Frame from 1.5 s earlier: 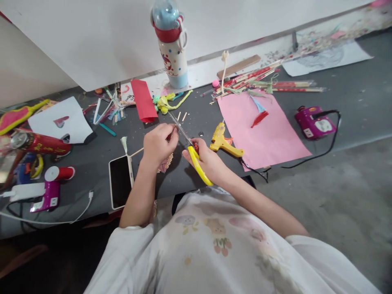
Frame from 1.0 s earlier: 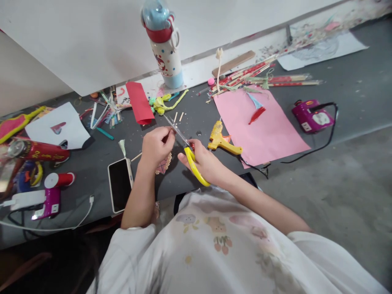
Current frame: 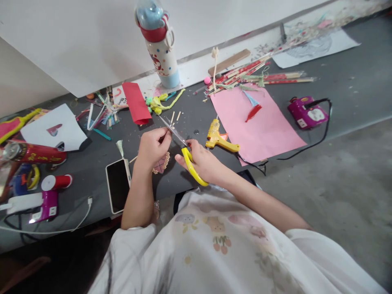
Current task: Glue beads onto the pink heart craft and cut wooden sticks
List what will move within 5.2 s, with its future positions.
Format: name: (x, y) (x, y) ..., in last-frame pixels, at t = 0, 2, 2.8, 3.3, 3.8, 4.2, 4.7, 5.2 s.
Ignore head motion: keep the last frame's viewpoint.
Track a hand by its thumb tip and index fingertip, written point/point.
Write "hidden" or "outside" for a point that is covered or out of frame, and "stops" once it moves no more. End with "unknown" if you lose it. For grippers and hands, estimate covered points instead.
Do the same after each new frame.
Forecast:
yellow and red scissors: (185, 149) (183, 137) (183, 138) (190, 136) (189, 138) (191, 138) (191, 137) (198, 133)
long wooden stick: (151, 145) hidden hidden (152, 137) (154, 140) (156, 142) (158, 144) (159, 144)
left hand: (170, 133)/(165, 144) (207, 148)/(210, 151) (208, 147)/(213, 148) (158, 123)/(164, 125) (165, 128)/(171, 130) (168, 133)/(172, 143) (170, 132)/(174, 141) (171, 131)/(180, 134)

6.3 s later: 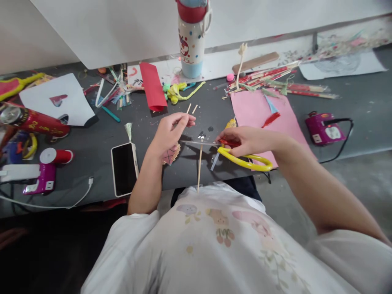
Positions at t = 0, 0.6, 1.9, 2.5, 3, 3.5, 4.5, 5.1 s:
yellow and red scissors: (220, 148) (219, 152) (222, 154) (222, 153) (225, 146) (228, 139) (229, 142) (223, 136)
long wooden stick: (200, 166) (201, 170) (202, 172) (203, 169) (201, 162) (198, 155) (198, 158) (199, 150)
left hand: (191, 116)/(195, 121) (201, 145)/(200, 138) (203, 154)/(200, 146) (203, 153)/(200, 145) (203, 135)/(195, 129) (213, 142)/(207, 146) (210, 146)/(209, 150) (206, 127)/(211, 120)
right hand: (227, 154)/(218, 145) (226, 158)/(216, 147) stops

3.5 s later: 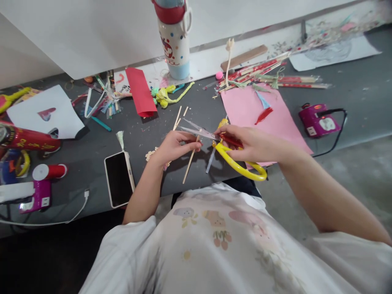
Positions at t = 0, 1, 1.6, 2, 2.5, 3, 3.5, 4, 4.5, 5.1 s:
yellow and red scissors: (219, 141) (220, 145) (214, 139) (213, 139) (211, 143) (218, 134) (219, 137) (220, 138) (218, 141) (213, 145)
long wooden stick: (190, 160) (190, 164) (189, 156) (189, 155) (184, 160) (190, 148) (189, 153) (189, 156) (192, 158) (186, 162)
left hand: (204, 146)/(199, 150) (201, 151)/(201, 154) (193, 133)/(201, 123) (186, 123)/(193, 120) (184, 127)/(187, 125) (197, 130)/(198, 128) (198, 138)/(195, 136) (199, 140)/(198, 136) (199, 141)/(200, 127) (191, 132)/(195, 127)
right hand: (223, 153)/(216, 138) (221, 156)/(214, 142) (217, 148)/(214, 137) (215, 149)/(212, 137) (213, 152)/(207, 141) (220, 144)/(216, 132) (222, 149)/(216, 134) (222, 151)/(217, 137) (222, 150)/(216, 138) (216, 155)/(210, 142)

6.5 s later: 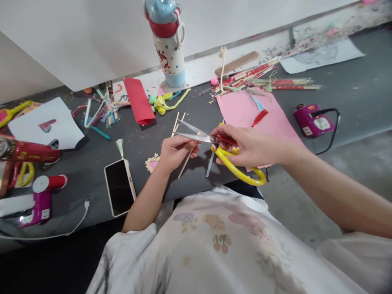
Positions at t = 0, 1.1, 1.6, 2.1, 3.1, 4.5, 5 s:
left hand: (197, 142)/(198, 145) (190, 139)/(196, 128) (187, 137)/(191, 129) (193, 136)/(196, 132) (200, 143)/(200, 143) (195, 138)/(200, 134) (203, 144)/(199, 146)
right hand: (216, 160)/(213, 142) (216, 155)/(212, 144) (215, 157)/(208, 143) (217, 150)/(213, 139) (216, 159)/(215, 141) (215, 156)/(214, 145) (216, 162)/(215, 143)

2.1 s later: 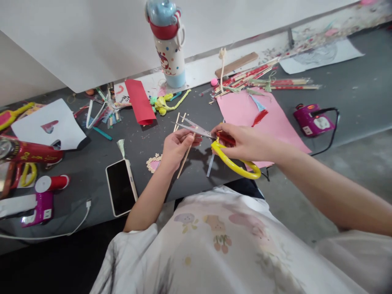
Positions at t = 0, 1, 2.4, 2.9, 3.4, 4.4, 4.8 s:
yellow and red scissors: (214, 140) (219, 143) (216, 145) (219, 144) (220, 146) (212, 149) (212, 147)
long wooden stick: (186, 156) (189, 161) (189, 165) (190, 163) (192, 164) (184, 166) (185, 164)
left hand: (194, 136)/(196, 132) (201, 142)/(200, 142) (196, 137)/(201, 134) (204, 143)/(200, 145) (204, 146)/(202, 148) (195, 141)/(196, 134) (195, 139)/(196, 132)
right hand: (217, 150)/(213, 139) (217, 158)/(215, 140) (216, 155)/(214, 144) (217, 161)/(215, 142) (217, 165)/(215, 144) (209, 163)/(211, 147) (209, 162)/(211, 146)

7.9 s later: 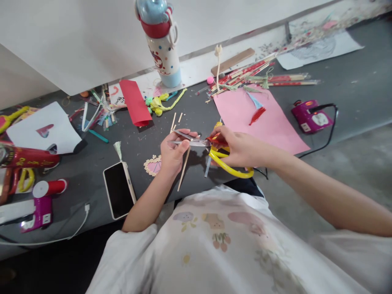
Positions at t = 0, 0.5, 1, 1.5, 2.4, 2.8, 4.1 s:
yellow and red scissors: (211, 146) (212, 147) (212, 145) (218, 144) (219, 145) (220, 146) (217, 142)
left hand: (188, 141)/(188, 132) (189, 141)/(189, 132) (186, 142)/(190, 129) (199, 146)/(197, 146) (201, 147)/(201, 149) (201, 146)/(202, 147) (200, 147)/(196, 140)
right hand: (213, 161)/(211, 138) (221, 165)/(216, 148) (220, 162)/(221, 151) (223, 158)/(222, 145) (217, 166)/(218, 143) (216, 160)/(223, 149) (212, 157)/(218, 142)

